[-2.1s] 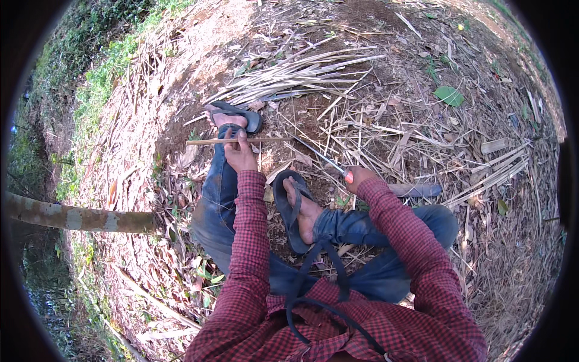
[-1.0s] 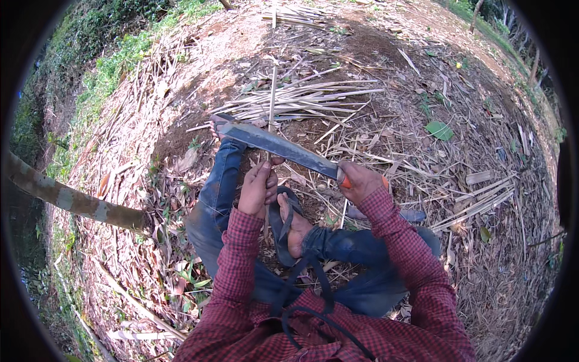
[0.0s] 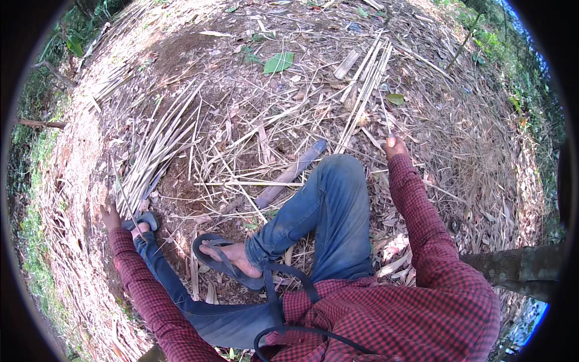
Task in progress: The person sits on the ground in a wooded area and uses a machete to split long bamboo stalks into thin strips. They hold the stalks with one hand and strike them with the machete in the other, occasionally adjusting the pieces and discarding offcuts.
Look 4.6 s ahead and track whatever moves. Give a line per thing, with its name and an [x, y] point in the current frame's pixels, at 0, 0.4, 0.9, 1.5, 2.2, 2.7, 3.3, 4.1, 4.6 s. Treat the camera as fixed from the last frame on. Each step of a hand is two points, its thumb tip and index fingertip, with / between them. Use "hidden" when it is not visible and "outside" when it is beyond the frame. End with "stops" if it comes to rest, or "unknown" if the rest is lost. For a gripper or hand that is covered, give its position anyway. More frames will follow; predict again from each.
machete with orange handle: [387, 125] [405, 154] [405, 154] [405, 154] [405, 154] [405, 154] [421, 153] [401, 161] [330, 120]
bamboo strip: hidden [376, 102] [382, 95] [425, 67] [233, 115] [245, 179] [234, 167] [281, 169] [243, 160]
left hand: [110, 202]/[104, 203] [198, 238]/[189, 228] [222, 273]/[211, 264] [221, 268]/[209, 259] [170, 144]/[152, 117] [248, 178]/[238, 181] [198, 212]/[195, 213] [262, 188]/[257, 186] [238, 165]/[228, 168]
right hand: [381, 144]/[392, 140] [368, 141]/[372, 140] [364, 127]/[367, 132] [399, 125]/[400, 123] [388, 140]/[389, 133] [322, 151]/[314, 126] [407, 148]/[414, 140] [395, 192]/[397, 190] [364, 170]/[366, 150]

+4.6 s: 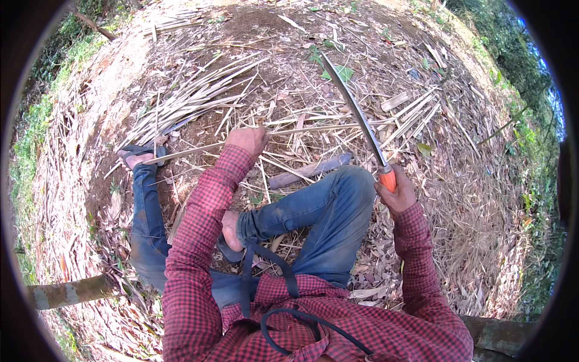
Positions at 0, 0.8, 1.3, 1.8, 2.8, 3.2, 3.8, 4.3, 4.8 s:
machete with orange handle: [366, 131] [274, 111] [248, 81] [242, 88] [241, 125] [253, 140] [258, 120] [235, 150] [218, 129]
bamboo strip: [276, 133] [216, 119] [225, 127] [215, 136] [278, 85] [190, 98] [157, 123] [204, 85] [169, 121]
left hand: [268, 137]/[257, 136] [209, 125]/[199, 125] [224, 132]/[221, 120] [119, 167]/[139, 154] [280, 86]/[273, 96] [172, 90]/[189, 89] [74, 154]/[93, 152] [194, 83]/[204, 97] [157, 114]/[172, 119]
right hand: [377, 187]/[385, 171] [293, 153]/[302, 139] [267, 113]/[273, 101] [262, 124]/[273, 111] [249, 165]/[254, 162] [254, 167]/[260, 162] [265, 163]/[274, 154] [244, 175]/[251, 173] [238, 177]/[249, 165]

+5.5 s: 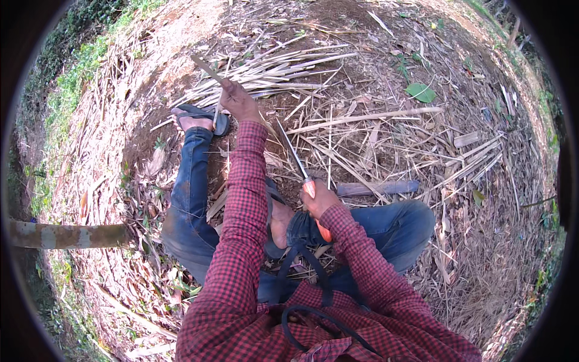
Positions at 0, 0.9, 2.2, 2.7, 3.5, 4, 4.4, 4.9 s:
machete with orange handle: [299, 170] [310, 126] [308, 119] [290, 147] [314, 158] [333, 133] [292, 190] [305, 174]
bamboo strip: [237, 93] [227, 106] [224, 107] [291, 124] [246, 145] [273, 193] [273, 177] [281, 196]
left hand: [223, 82]/[239, 91] [223, 100]/[227, 95] [244, 125]/[249, 125] [287, 162]/[292, 163] [256, 154]/[263, 142] [260, 198]/[256, 191] [263, 199]/[270, 210] [273, 220]/[279, 232]
right hand: [305, 197]/[315, 193] [317, 184]/[326, 164] [318, 174]/[330, 158] [333, 168]/[334, 146] [306, 195]/[311, 192] [357, 170]/[364, 152] [334, 205]/[331, 187] [350, 182]/[346, 168]

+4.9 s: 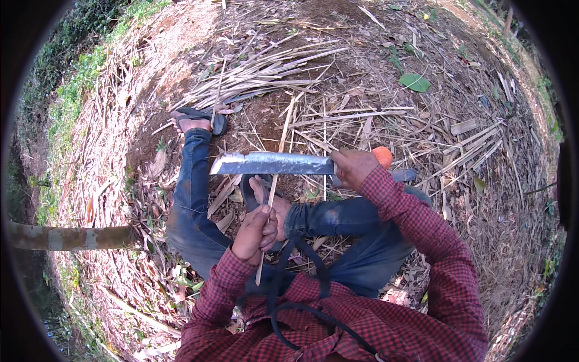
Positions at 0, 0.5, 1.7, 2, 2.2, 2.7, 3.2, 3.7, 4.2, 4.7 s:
machete with orange handle: [299, 165] [364, 98] [384, 121] [343, 111] [325, 129] [303, 135] [296, 105] [296, 161] [302, 171] [304, 148]
bamboo strip: [274, 186] [247, 162] [229, 118] [193, 137] [201, 132] [210, 128] [209, 134] [208, 120] [255, 82] [213, 109]
left hand: [267, 210]/[273, 221] [234, 187]/[239, 198] [151, 114]/[156, 110] [119, 139]/[129, 131] [124, 141]/[142, 127] [129, 138]/[154, 129] [128, 140]/[154, 136] [147, 114]/[174, 113] [254, 64]/[266, 82] [162, 95]/[185, 96]
right hand: [344, 171]/[339, 157] [387, 137]/[392, 125] [390, 188]/[399, 179] [339, 179]/[345, 167] [326, 183]/[332, 175] [305, 165]/[308, 165] [299, 152]/[305, 148] [297, 180]/[303, 181] [304, 185]/[312, 174] [302, 165]/[310, 168]

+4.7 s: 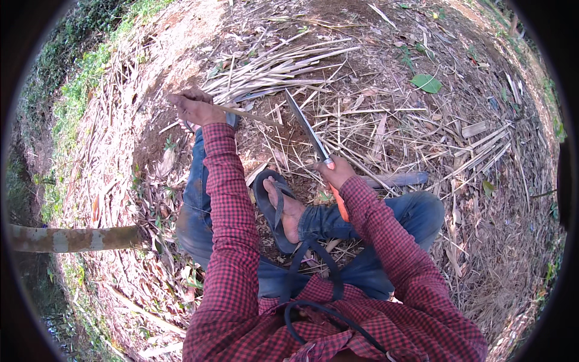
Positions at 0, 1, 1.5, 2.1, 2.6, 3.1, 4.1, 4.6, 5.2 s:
machete with orange handle: [318, 149] [317, 151] [326, 152] [325, 163] [469, 198] [454, 235] [449, 242] stops
bamboo strip: [226, 110] [201, 109] [235, 128] [192, 99] [261, 98] [261, 98] [261, 98] [261, 98] hidden
long bamboo strip: hidden hidden hidden hidden hidden hidden [476, 159] [503, 87] [347, 116]
left hand: [172, 95]/[196, 96] [126, 112]/[151, 106] [210, 115]/[219, 107] [161, 105]/[165, 100] [308, 144]/[306, 136] [354, 189]/[358, 170] [347, 185]/[358, 172] [348, 182]/[356, 169] [317, 121]/[316, 106]
right hand: [317, 166]/[325, 169] [327, 164]/[337, 165] [329, 175]/[340, 177] [325, 177]/[340, 182] [457, 203]/[453, 209] [431, 245]/[444, 247] [445, 166]/[446, 171] [480, 112]/[477, 107] [433, 143]/[429, 126]

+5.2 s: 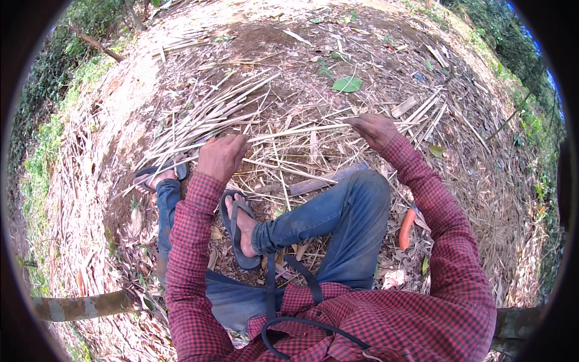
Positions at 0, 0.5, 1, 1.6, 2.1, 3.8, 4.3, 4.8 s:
machete with orange handle: [411, 215] [417, 201] [414, 198] [428, 199] [370, 114] [393, 222] [414, 175] [433, 146]
long bamboo strip: [271, 136] [266, 178] [300, 179] [268, 159] [278, 122] [242, 142] [248, 153] [227, 187]
short grey wooden log: [326, 179] [326, 179] [326, 179] [315, 156] stops
left hand: [247, 147]/[244, 135] [258, 186]/[252, 184] [304, 194]/[298, 178] [288, 154]/[282, 146] [278, 123]/[280, 131] [264, 145]/[259, 141] [227, 166]/[228, 156] [181, 217]/[185, 205]
right hand: [356, 131]/[347, 118] [406, 208]/[418, 203] [415, 205]/[421, 209] [417, 207]/[424, 210] [389, 159]/[395, 142] [389, 232]/[394, 230] [408, 201]/[411, 201] [419, 181]/[418, 178]

